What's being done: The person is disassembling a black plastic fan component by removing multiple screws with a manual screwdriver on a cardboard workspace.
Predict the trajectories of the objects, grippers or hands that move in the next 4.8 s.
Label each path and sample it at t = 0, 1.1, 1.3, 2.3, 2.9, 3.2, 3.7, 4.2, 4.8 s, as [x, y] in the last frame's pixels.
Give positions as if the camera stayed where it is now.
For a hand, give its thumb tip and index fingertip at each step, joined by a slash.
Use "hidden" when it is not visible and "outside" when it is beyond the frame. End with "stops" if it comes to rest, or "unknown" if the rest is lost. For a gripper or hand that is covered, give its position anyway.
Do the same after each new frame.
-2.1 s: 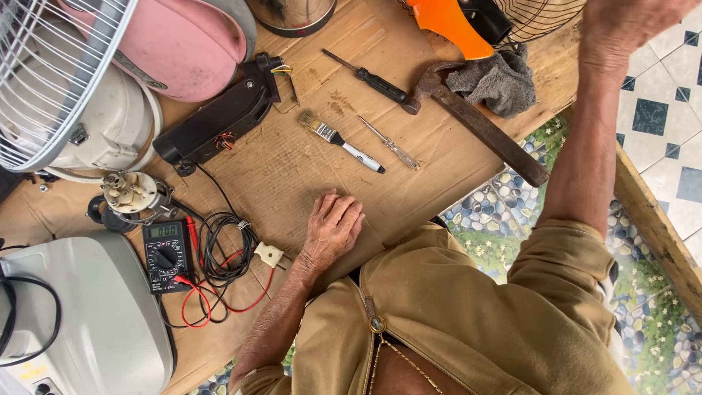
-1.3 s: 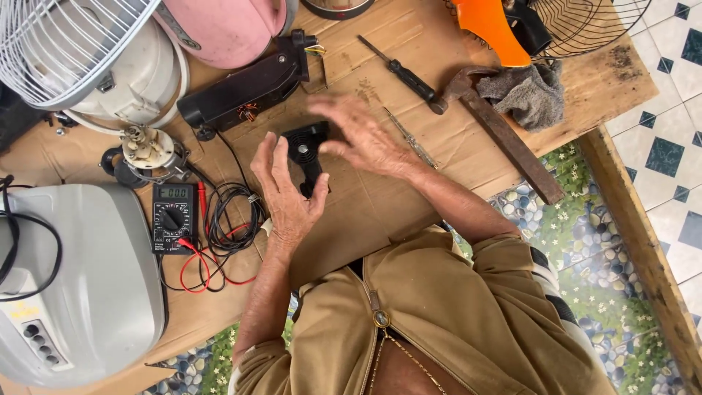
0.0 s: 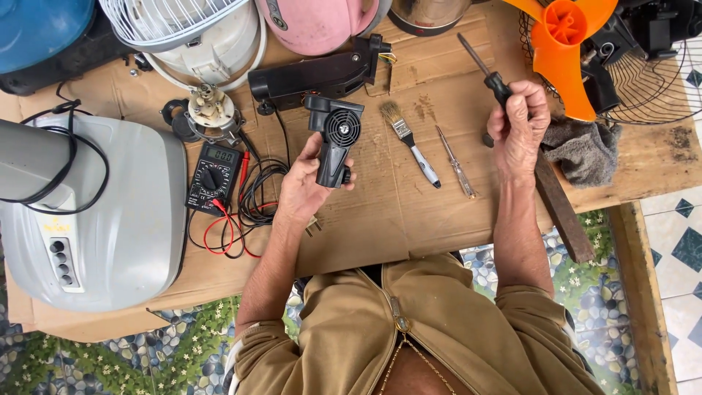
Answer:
black plastic fan neck joint: [336, 136] [316, 140] [313, 141] [302, 144] [299, 147] [301, 147] [308, 154] [301, 158] [296, 161]
black-handled screwdriver: [495, 83] [393, 149] [387, 153] [381, 166] [378, 167] [378, 168] [383, 175] [377, 182] [371, 181]
left hand: [315, 162]/[328, 130] [316, 154]/[310, 121] [317, 154]/[304, 119] [325, 155]/[328, 145] [318, 159]/[321, 143] [324, 159]/[302, 121] [323, 183]/[298, 125] [319, 170]/[301, 126] [295, 182]/[297, 124]
right hand: [522, 93]/[517, 88] [406, 163]/[411, 144] [405, 161]/[405, 145] [398, 172]/[394, 173] [396, 174]/[391, 167] [394, 176]/[391, 168] [399, 182]/[395, 187] [384, 186]/[380, 197] [373, 193]/[378, 201]

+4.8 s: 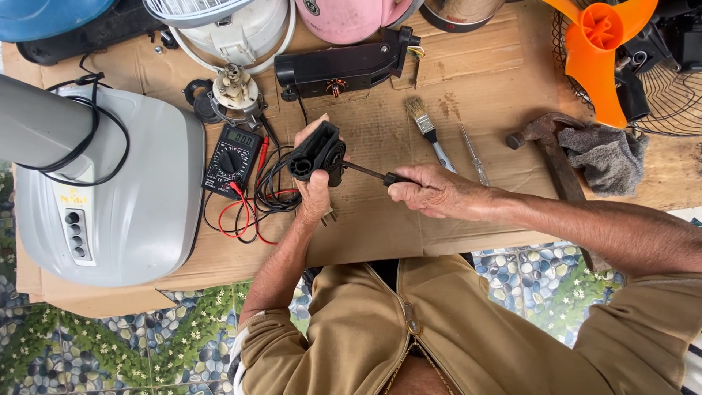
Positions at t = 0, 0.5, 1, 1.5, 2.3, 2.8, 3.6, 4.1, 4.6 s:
black plastic fan neck joint: [318, 154] [320, 151] [333, 149] [331, 146] [336, 144] [349, 132] [348, 118] [345, 115] [349, 121]
black-handled screwdriver: [392, 179] [392, 176] [406, 179] [400, 172] [404, 168] [415, 158] [415, 150] stops
left hand: [316, 175]/[321, 116] [313, 166]/[323, 115] [297, 182]/[328, 104] [313, 172]/[335, 104] [312, 150]/[341, 102] [336, 124]/[360, 89] [306, 104]/[356, 70] [318, 115]/[352, 68] [313, 97]/[360, 76]
right hand: [393, 191]/[397, 200] [394, 186]/[407, 194] [409, 186]/[409, 198] [403, 186]/[401, 192] [404, 182]/[410, 186] [416, 171]/[427, 176] [419, 156]/[416, 167] [419, 163]/[418, 164] [421, 160]/[426, 156]

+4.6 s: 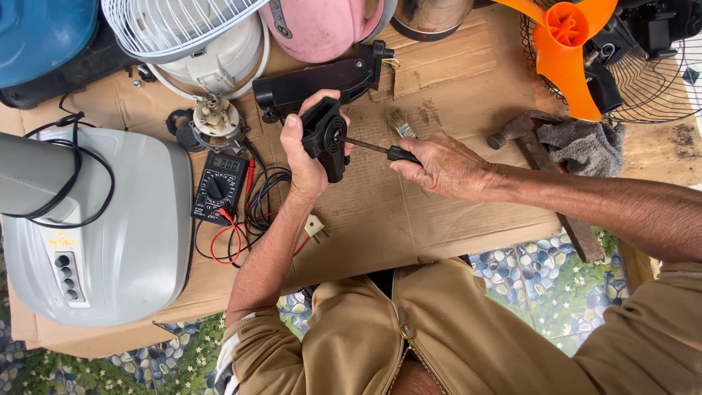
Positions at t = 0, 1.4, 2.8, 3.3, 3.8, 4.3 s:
black plastic fan neck joint: [326, 136] [329, 141] [333, 132] [325, 121] [325, 123] [305, 135]
black-handled screwdriver: [395, 154] [398, 161] [414, 143] [428, 130] [417, 140] [413, 157]
left hand: [288, 118]/[332, 93] [310, 132]/[332, 99] [258, 105]/[340, 79] [255, 107]/[317, 95] [265, 109]/[323, 93] [266, 113]/[312, 80]
right hand: [400, 167]/[405, 163] [401, 170]/[401, 173] [434, 161]/[424, 133] [443, 148]/[435, 129] [437, 152]/[426, 141] [426, 175]/[423, 147]

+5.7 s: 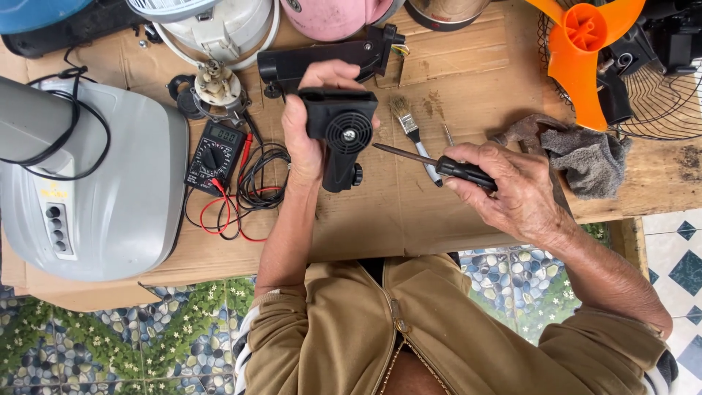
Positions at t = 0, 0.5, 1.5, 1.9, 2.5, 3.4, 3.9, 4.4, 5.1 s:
black plastic fan neck joint: [341, 132] [346, 138] [368, 164] [370, 161] [366, 153] [369, 135] [364, 111] [359, 107] [359, 117]
black-handled screwdriver: [439, 165] [425, 165] [428, 204] [430, 202] [431, 182] [428, 166] [409, 171] [407, 161] [420, 156]
left hand: [286, 100]/[352, 71] [314, 134]/[370, 90] [353, 182]/[393, 126] [377, 189]/[395, 125] [352, 145]/[387, 116] [359, 112]/[391, 90] [345, 99]/[386, 69] [338, 87]/[380, 65] [341, 101]/[379, 76]
right hand: [450, 187]/[454, 153] [444, 175]/[433, 162] [438, 213]/[430, 219] [437, 212]/[430, 216] [429, 199]/[435, 202] [430, 175]/[438, 187] [415, 181]/[405, 185] [406, 174]/[410, 182] [421, 169]/[429, 177]

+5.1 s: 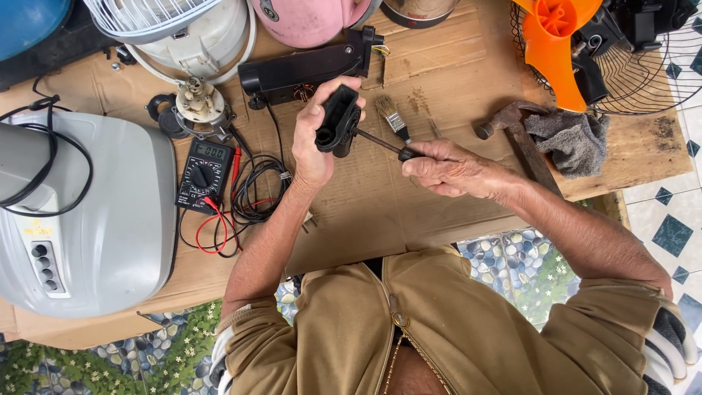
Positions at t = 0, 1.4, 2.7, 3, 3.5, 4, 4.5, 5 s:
black plastic fan neck joint: [338, 121] [337, 117] [331, 117] [342, 104] [345, 121] [349, 125] [353, 124] [343, 121]
black-handled screwdriver: [404, 154] [400, 149] [395, 139] [401, 128] [409, 143] [414, 152] [420, 166] [412, 162]
left hand: [318, 106]/[354, 78] [319, 97]/[356, 82] [308, 77]/[350, 79] [304, 60]/[351, 57] [313, 85]/[364, 71] [321, 101]/[368, 75] [371, 157]/[372, 78] [359, 142]/[362, 77]
right hand: [406, 167]/[414, 173] [398, 163]/[410, 171] [392, 154]/[409, 162] [406, 137]/[403, 149] [413, 157]/[405, 157] [420, 166]/[425, 176] [432, 165]/[424, 187] [416, 172]/[419, 188]

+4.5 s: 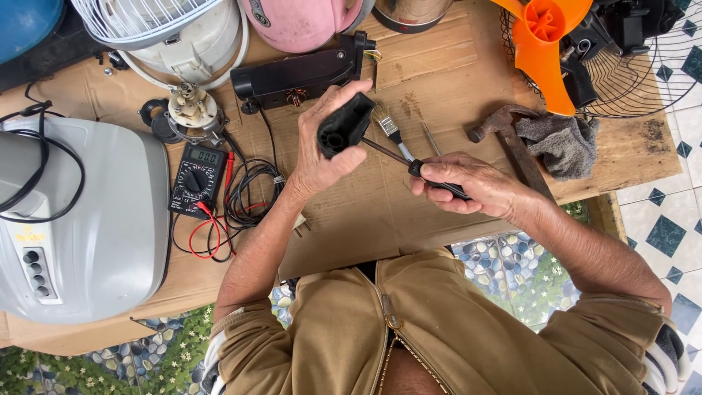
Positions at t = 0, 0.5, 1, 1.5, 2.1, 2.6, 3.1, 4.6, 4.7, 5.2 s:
black plastic fan neck joint: [347, 126] [337, 123] [328, 123] [329, 129] [327, 125] [336, 130] [336, 129] stops
black-handled screwdriver: [415, 167] [407, 163] [402, 159] [401, 163] [398, 156] [405, 157] [403, 154] [411, 160] [411, 160] [408, 154]
left hand: [365, 159]/[366, 81] [353, 144]/[356, 79] [340, 129]/[349, 78] [338, 129]/[347, 82] [335, 114]/[345, 82] [349, 114]/[358, 93] [350, 107]/[360, 93] [355, 135]/[361, 80] [355, 133]/[362, 80] [354, 111]/[359, 84]
right hand: [427, 166]/[419, 188] [411, 174]/[414, 189] [403, 173]/[416, 177] [405, 176]/[418, 186] [397, 168]/[407, 172] [406, 171]/[413, 171] [403, 169]/[414, 169] [408, 170]/[423, 186] [408, 171]/[423, 182] [407, 166]/[420, 161]

